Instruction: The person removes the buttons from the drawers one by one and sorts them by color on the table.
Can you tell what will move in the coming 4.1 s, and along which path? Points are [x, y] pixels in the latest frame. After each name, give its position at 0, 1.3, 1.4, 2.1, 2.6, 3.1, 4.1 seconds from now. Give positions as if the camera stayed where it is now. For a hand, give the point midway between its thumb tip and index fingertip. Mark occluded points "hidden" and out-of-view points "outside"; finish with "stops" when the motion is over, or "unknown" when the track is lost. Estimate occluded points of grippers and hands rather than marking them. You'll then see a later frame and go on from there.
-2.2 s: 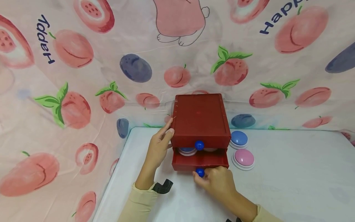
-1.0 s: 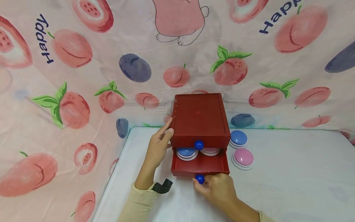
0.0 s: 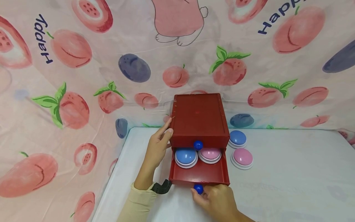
pink button with white base: [210, 155] [210, 155] [210, 155] [205, 158] [207, 160] [207, 162] [208, 166]
right hand: [197, 194] [197, 161] [197, 160] [195, 161] [200, 162] [204, 164] [207, 168]

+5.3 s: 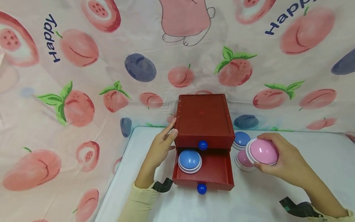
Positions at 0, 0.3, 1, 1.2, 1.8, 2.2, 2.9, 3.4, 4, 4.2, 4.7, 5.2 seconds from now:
pink button with white base: [262, 152] [273, 156] [274, 164] [273, 163] [272, 163] [271, 163] stops
right hand: [256, 153] [267, 155] [269, 161] [269, 161] [267, 161] [264, 160] [264, 158] [267, 156] [254, 151] [241, 155] [207, 165] [193, 161]

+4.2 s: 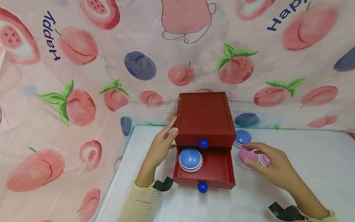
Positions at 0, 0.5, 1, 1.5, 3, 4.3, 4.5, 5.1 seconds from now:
blue button with white base: [190, 159] [190, 159] [190, 160] [190, 160] [195, 164] [237, 163] [244, 160] [264, 145]
right hand: [243, 154] [208, 163] [194, 159] [191, 159] [193, 163] [234, 159] [243, 157] [264, 142]

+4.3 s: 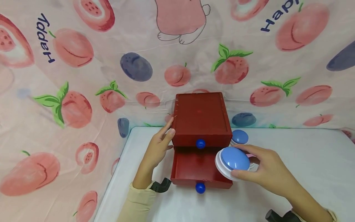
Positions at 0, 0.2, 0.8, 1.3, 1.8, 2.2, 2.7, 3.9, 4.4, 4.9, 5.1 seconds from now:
blue button with white base: [233, 162] [241, 159] [261, 145] [267, 137] [263, 138] stops
right hand: [231, 158] [239, 157] [260, 141] [266, 134] [264, 134] [263, 135] [263, 137] [263, 138] [265, 135] [243, 145] [225, 160]

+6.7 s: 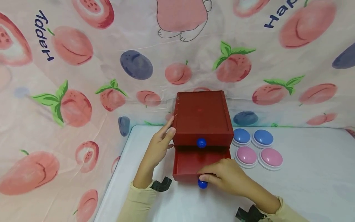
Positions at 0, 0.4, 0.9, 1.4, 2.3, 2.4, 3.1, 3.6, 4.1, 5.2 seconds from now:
red drawer with blue knob: [202, 165] [201, 157] [201, 156] [202, 157] [202, 156] [202, 155] [201, 151] stops
right hand: [198, 176] [198, 164] [199, 160] [202, 171] [202, 170] [203, 169] [203, 160] [202, 159] [202, 167] [203, 170]

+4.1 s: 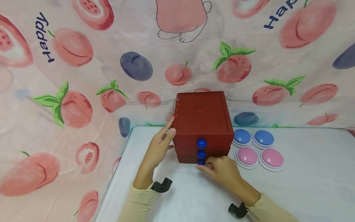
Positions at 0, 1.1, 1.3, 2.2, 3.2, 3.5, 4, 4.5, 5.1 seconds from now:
red drawer with blue knob: [201, 160] [202, 161] [202, 164] [202, 171] stops
right hand: [203, 168] [204, 171] [204, 176] [205, 190] [209, 170] stops

